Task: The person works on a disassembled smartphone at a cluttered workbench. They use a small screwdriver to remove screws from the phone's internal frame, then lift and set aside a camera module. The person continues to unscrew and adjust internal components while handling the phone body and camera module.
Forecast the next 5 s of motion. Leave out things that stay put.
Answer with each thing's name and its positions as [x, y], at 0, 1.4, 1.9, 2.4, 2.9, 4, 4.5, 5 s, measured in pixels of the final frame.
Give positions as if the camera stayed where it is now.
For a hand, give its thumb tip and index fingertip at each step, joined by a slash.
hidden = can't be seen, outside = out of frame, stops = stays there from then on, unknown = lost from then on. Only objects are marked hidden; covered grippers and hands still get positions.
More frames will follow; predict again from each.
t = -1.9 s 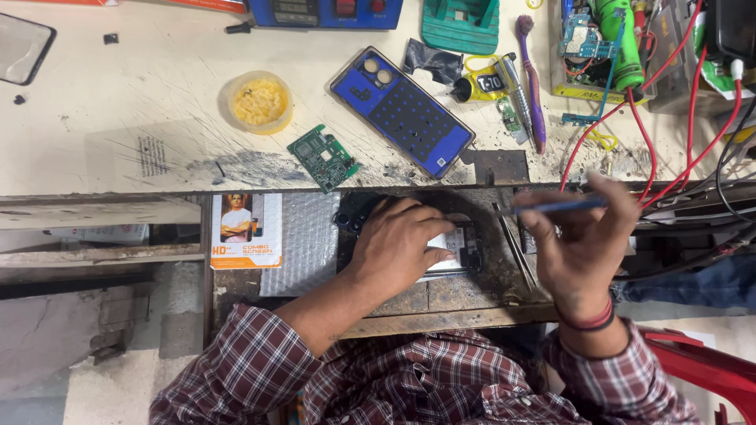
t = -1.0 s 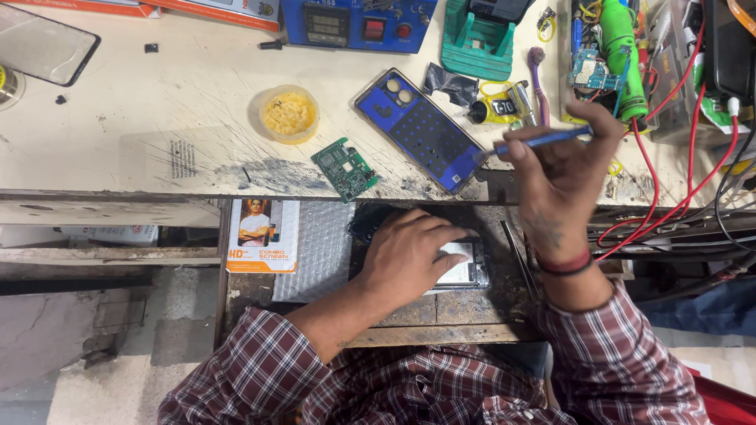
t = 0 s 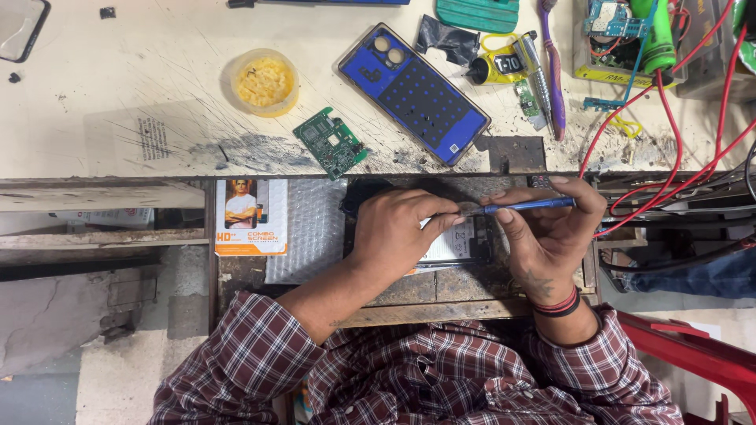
small blue screwdriver: [515, 207] [540, 266] [529, 270] [531, 263] [526, 260] stops
left hand: [461, 222]/[453, 211] [454, 260]/[455, 220] [454, 257]/[458, 218] stops
right hand: [500, 210]/[552, 185] [518, 267]/[561, 241] [509, 272]/[545, 249] [513, 266]/[541, 244] [511, 261]/[535, 239] [504, 263]/[518, 246] stops

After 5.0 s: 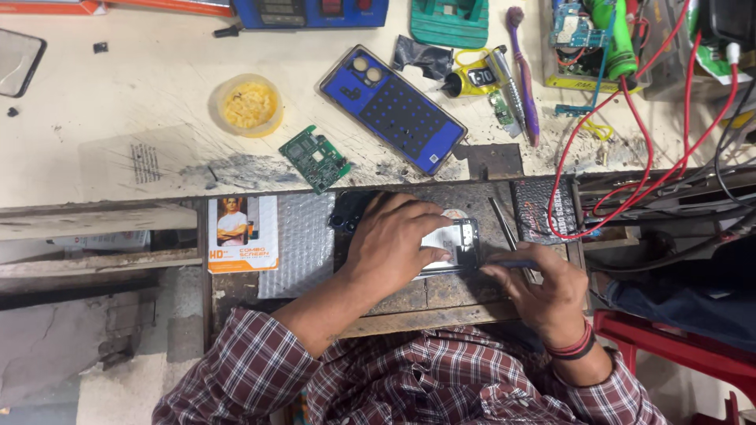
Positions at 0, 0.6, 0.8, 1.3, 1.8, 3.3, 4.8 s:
small blue screwdriver: [510, 263] [505, 264] [509, 257] [497, 129] [513, 137] [507, 217] [527, 273]
left hand: [444, 259]/[446, 224] [444, 258]/[445, 224] [444, 258]/[446, 224] [444, 257]/[442, 226] [449, 243]/[442, 215] [450, 234]/[443, 228] [446, 263]/[444, 225]
right hand: [492, 267]/[507, 249] [487, 274]/[509, 246] [503, 265]/[519, 228] [476, 133]/[529, 101] [490, 143]/[542, 111] [493, 220]/[541, 195] [513, 278]/[554, 251]

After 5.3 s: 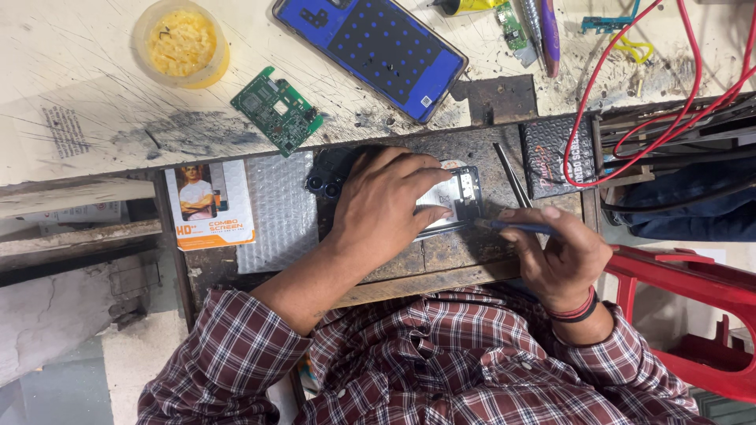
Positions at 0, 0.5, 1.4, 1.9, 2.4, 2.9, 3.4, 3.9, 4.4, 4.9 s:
small blue screwdriver: [523, 227] [496, 225] [510, 215] [507, 211] [507, 214] [504, 219] [506, 218] [564, 175] [454, 7] [533, 27]
left hand: [444, 217]/[441, 176] [443, 215]/[442, 175] [445, 213]/[446, 173] [442, 213]/[446, 173] [444, 210]/[445, 172] [442, 213]/[443, 172] [443, 211]/[444, 173] [444, 208]/[441, 173] [446, 196]/[446, 171] [453, 186]/[444, 158]
right hand: [504, 229]/[545, 204] [490, 230]/[510, 209] [493, 221]/[512, 193] [490, 219]/[510, 190] [493, 219]/[508, 199] [487, 224]/[509, 196] [489, 220]/[511, 193] [528, 184]/[601, 139] [427, 24]/outside [497, 43]/outside

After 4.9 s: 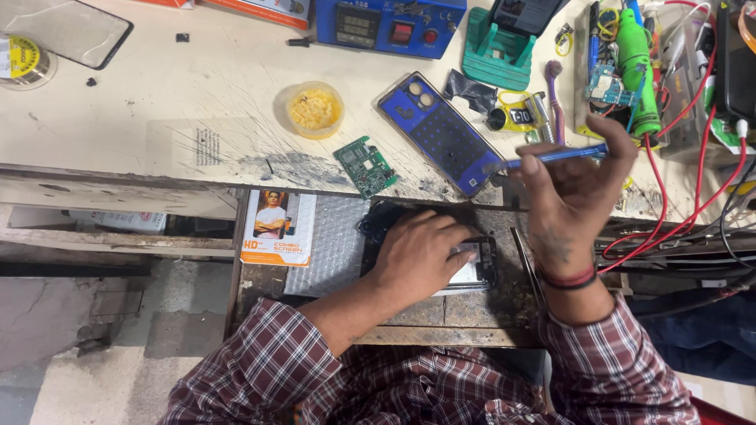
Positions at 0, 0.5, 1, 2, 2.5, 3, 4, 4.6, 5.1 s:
small blue screwdriver: [553, 156] [529, 230] [527, 234] [519, 239] [521, 236] [525, 236] [514, 225] [502, 227] [503, 228]
left hand: [474, 260]/[468, 236] [479, 254]/[474, 237] [473, 252]/[465, 243] [469, 252]/[459, 243] [471, 242]/[467, 232] [450, 239]/[450, 232] [428, 233]/[438, 233] [452, 245]/[448, 235] [453, 247]/[448, 237]
right hand: [527, 160]/[588, 128] [516, 229]/[563, 204] [513, 235]/[560, 211] [503, 242]/[552, 216] [509, 239]/[556, 217] [509, 238]/[557, 216] [495, 228]/[545, 198] [489, 230]/[536, 198] [489, 231]/[537, 200]

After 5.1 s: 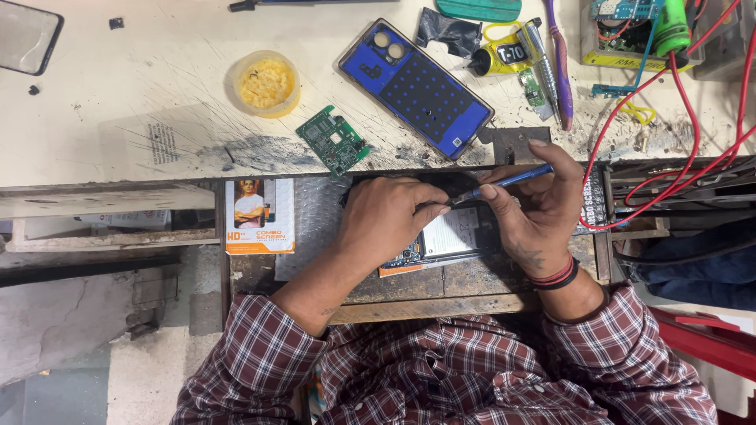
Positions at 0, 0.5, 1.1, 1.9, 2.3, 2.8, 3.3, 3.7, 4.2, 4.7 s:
small blue screwdriver: [501, 184] [599, 171] [669, 169] [604, 155] [599, 155] [598, 155] [596, 156] [596, 157] [599, 163] [485, 199]
black camera module cover: [359, 193] [359, 193] [359, 193] [359, 193] [359, 193] [364, 192] [357, 197] [365, 212] [395, 236] [397, 237]
left hand: [448, 211]/[442, 200] [443, 205]/[442, 202] [445, 211]/[445, 203] [435, 143]/[434, 132] [387, 129]/[383, 98] [367, 215]/[349, 189] [359, 218]/[343, 179] [363, 225]/[352, 187] [393, 238]/[380, 208] [414, 271]/[394, 206]
right hand: [485, 189]/[537, 148] [584, 168]/[665, 151] [665, 169]/[748, 179] [588, 148]/[645, 138] [580, 153]/[639, 140] [575, 167]/[632, 145] [573, 169]/[631, 143] [574, 169]/[635, 141] [575, 165]/[641, 147] [482, 207]/[504, 202]

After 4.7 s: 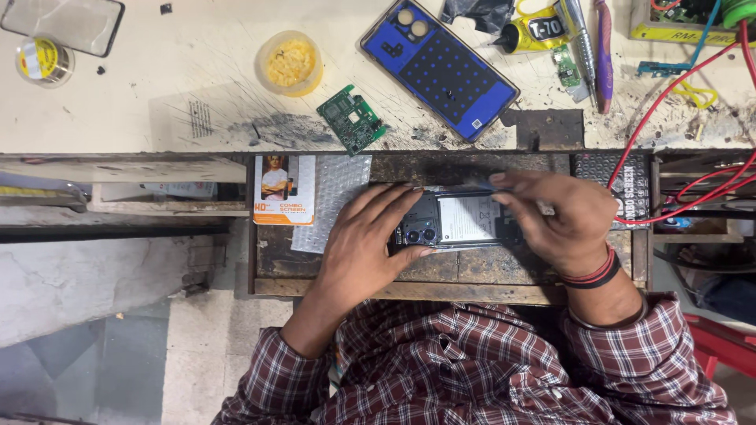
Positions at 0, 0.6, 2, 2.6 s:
small blue screwdriver: [502, 184] [487, 161] [491, 172] [491, 172]
left hand: [430, 255]/[414, 188] [424, 254]/[413, 192] [412, 262]/[408, 180] [417, 247]/[414, 193]
right hand: [503, 193]/[525, 189] [507, 184]/[503, 181] [435, 256]/[418, 221] [432, 255]/[416, 217]

